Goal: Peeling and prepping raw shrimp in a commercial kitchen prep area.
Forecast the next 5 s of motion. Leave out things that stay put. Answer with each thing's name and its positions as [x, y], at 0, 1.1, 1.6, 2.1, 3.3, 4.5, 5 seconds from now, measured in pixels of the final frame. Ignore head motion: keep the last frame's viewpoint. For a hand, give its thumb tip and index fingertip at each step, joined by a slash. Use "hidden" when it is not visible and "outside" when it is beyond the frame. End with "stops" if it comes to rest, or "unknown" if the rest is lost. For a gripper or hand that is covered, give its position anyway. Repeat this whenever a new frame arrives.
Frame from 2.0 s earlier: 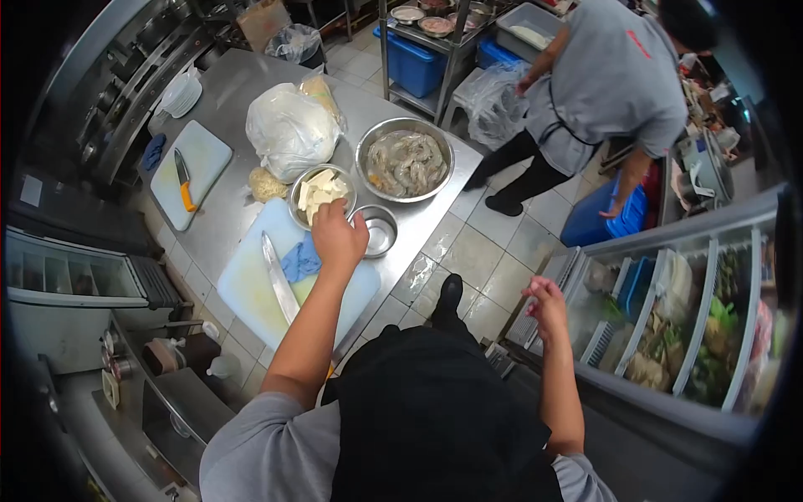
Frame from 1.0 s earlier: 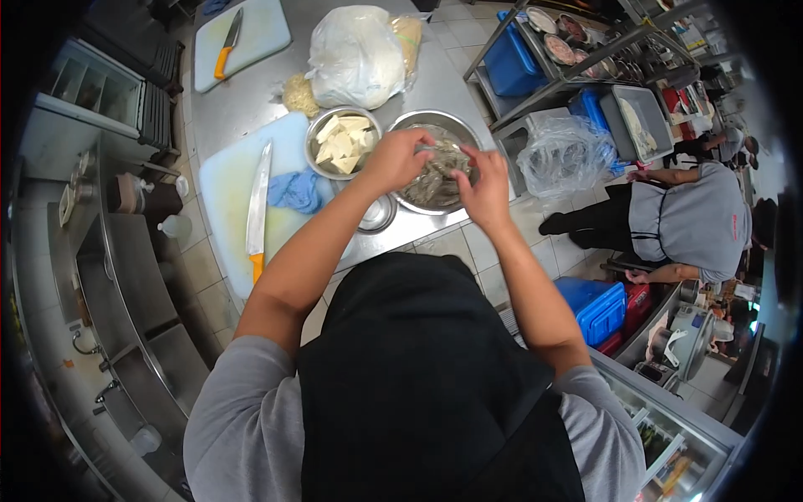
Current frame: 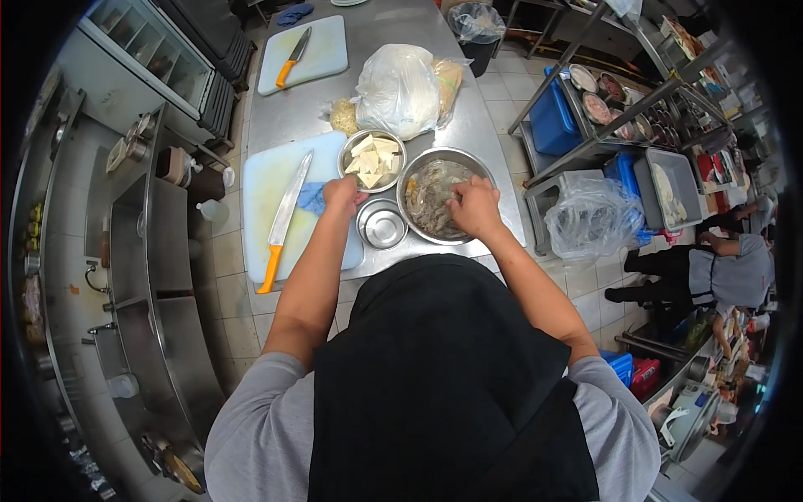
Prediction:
steel bowl of tofu slices: [373, 161] [369, 148] [363, 139] [368, 134] stops
left hand: [354, 179]/[355, 179] [347, 159]/[336, 161] [340, 150]/[328, 155] [412, 190]/[415, 176] [429, 192]/[428, 180] [429, 192]/[429, 190] [416, 182]/[415, 185]
right hand: [451, 203]/[454, 193] [449, 203]/[454, 198] [452, 203]/[454, 195] [435, 193]/[432, 177] [525, 363]/[527, 365] [443, 193]/[441, 185] [445, 187]/[445, 182]

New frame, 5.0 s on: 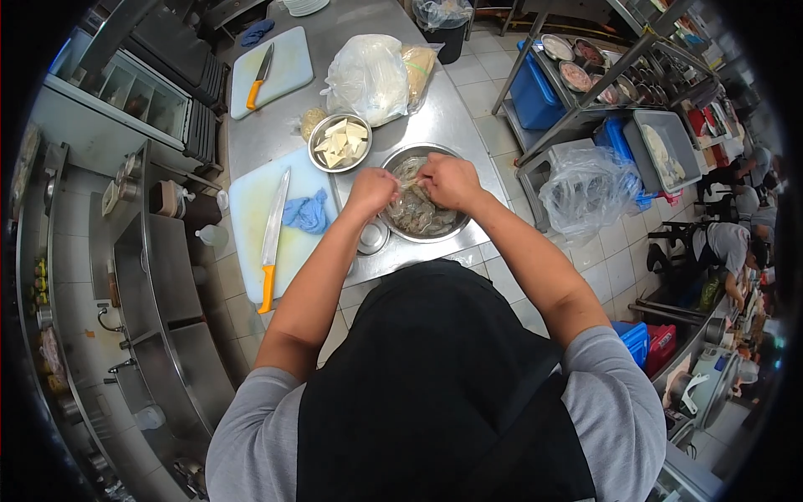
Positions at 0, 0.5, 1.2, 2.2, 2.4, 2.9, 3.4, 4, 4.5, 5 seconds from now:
left hand: [395, 183]/[396, 186] [413, 182]/[410, 178] [397, 177]/[396, 175] [417, 186]/[417, 182] [418, 188]/[418, 182] [419, 189]/[416, 182] [415, 186]/[415, 179] [420, 183]/[418, 173] [409, 190]/[415, 176] [399, 191]/[404, 181]
right hand: [424, 183]/[424, 179] [446, 188]/[448, 185] [437, 189]/[441, 185] [423, 189]/[425, 187] [426, 186]/[429, 187] [428, 183]/[428, 179] [423, 185]/[425, 182] [427, 181]/[427, 176] [426, 185]/[429, 189] [423, 189]/[428, 192]

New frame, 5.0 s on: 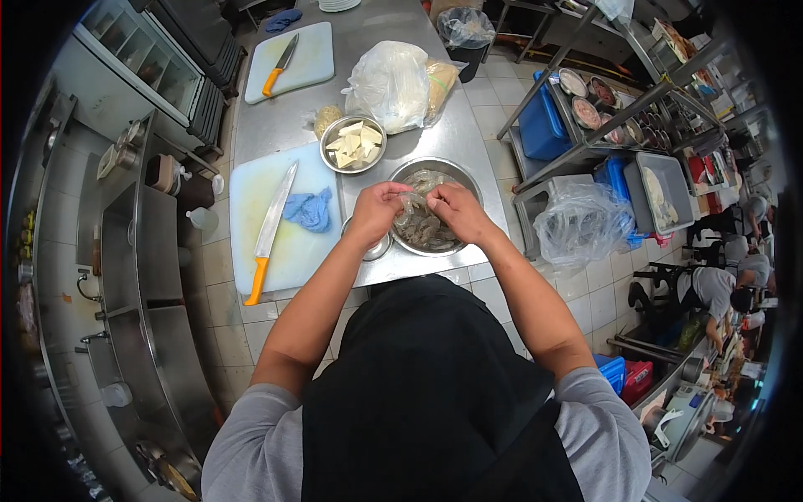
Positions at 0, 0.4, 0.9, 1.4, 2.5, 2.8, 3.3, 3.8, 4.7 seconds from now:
small steel bowl: [366, 237] [366, 237] [368, 238] [358, 206] stops
raw shrimp: [417, 201] [414, 202] [373, 223] hidden hidden hidden hidden hidden hidden
raw shrimp: hidden hidden hidden hidden [431, 199] [421, 200] [404, 199] [418, 198] [428, 196]
left hand: [405, 201]/[411, 192] [409, 201]/[414, 192] [373, 225]/[373, 214] [348, 244]/[340, 241] [425, 202]/[425, 190] [416, 199]/[416, 194] [401, 194]/[402, 191] [416, 196]/[417, 193] [423, 196]/[423, 188]

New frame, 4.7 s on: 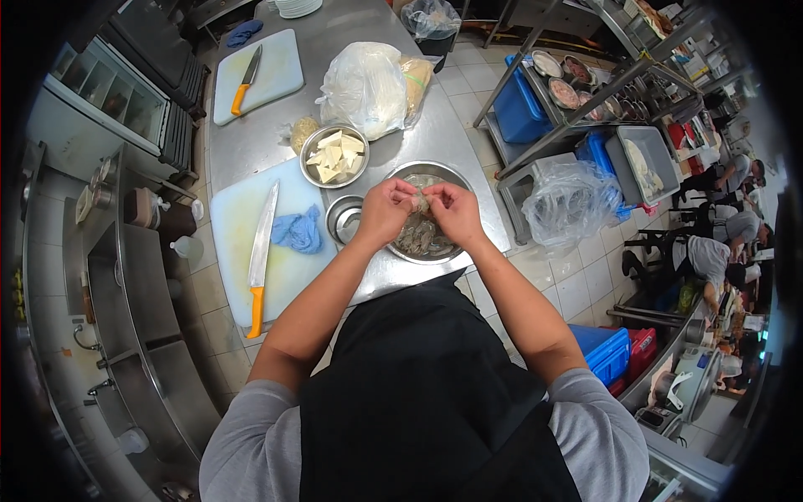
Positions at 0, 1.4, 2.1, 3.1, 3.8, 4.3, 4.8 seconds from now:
raw shrimp: [420, 201] [410, 206] [408, 211] [392, 204] [403, 202] [363, 205] [352, 226]
left hand: [415, 202]/[414, 194] [406, 205]/[407, 198] [409, 214]/[409, 204] [388, 199]/[389, 193] [394, 200]/[395, 196] [362, 204]/[362, 201] [412, 226]/[409, 209]
right hand: [426, 200]/[427, 196] [422, 208]/[420, 204] [420, 207]/[418, 204] [439, 205]/[440, 200] [414, 199]/[418, 213] [436, 209]/[438, 209] [425, 206]/[429, 195]

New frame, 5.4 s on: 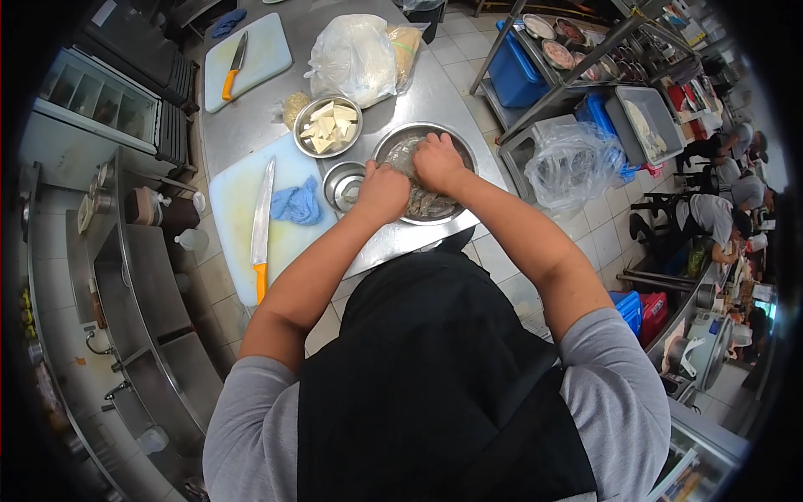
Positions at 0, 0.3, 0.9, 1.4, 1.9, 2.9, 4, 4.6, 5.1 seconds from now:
raw shrimp: hidden [425, 142] [399, 152] [410, 161] [378, 152] [408, 162] [409, 166] [405, 159] [399, 161]
left hand: [394, 195]/[394, 195] [414, 166]/[413, 154] [395, 153]/[389, 146] [402, 161]/[401, 155] [383, 155]/[382, 147] [405, 161]/[404, 159] [404, 167]/[402, 164] [403, 161]/[403, 154] [393, 161]/[396, 152]
right hand: [423, 165]/[425, 163] [419, 136]/[432, 151] [424, 161]/[423, 152] [416, 164]/[411, 157] [432, 171]/[426, 168] [410, 164]/[414, 164] [415, 164]/[414, 162] [413, 157]/[413, 151] [409, 160]/[411, 170]

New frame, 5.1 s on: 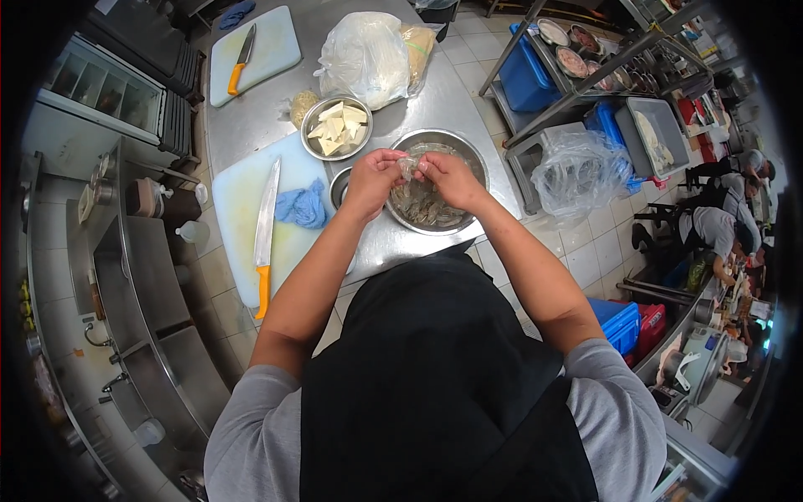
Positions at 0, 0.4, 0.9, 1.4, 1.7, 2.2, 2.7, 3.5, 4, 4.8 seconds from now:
raw shrimp: [409, 167] [368, 177] hidden hidden hidden hidden hidden hidden hidden hidden
raw shrimp: hidden hidden hidden hidden hidden [416, 167] [420, 164] [389, 169] [411, 158] [418, 163]
left hand: [403, 166]/[407, 157] [362, 174]/[363, 169] [375, 182]/[375, 177] [379, 184]/[378, 176] [394, 193]/[395, 186] [414, 178]/[414, 162] [411, 163]/[407, 162] [390, 163]/[389, 164] [407, 157]/[408, 152] [410, 162]/[411, 154]
right hand: [420, 166]/[421, 177] [453, 171]/[451, 167] [411, 179]/[402, 168] [426, 193]/[413, 189] [430, 213]/[417, 209] [422, 175]/[431, 177] [422, 176]/[428, 174] [440, 166]/[434, 160] [416, 165]/[417, 159] [422, 155]/[418, 153]

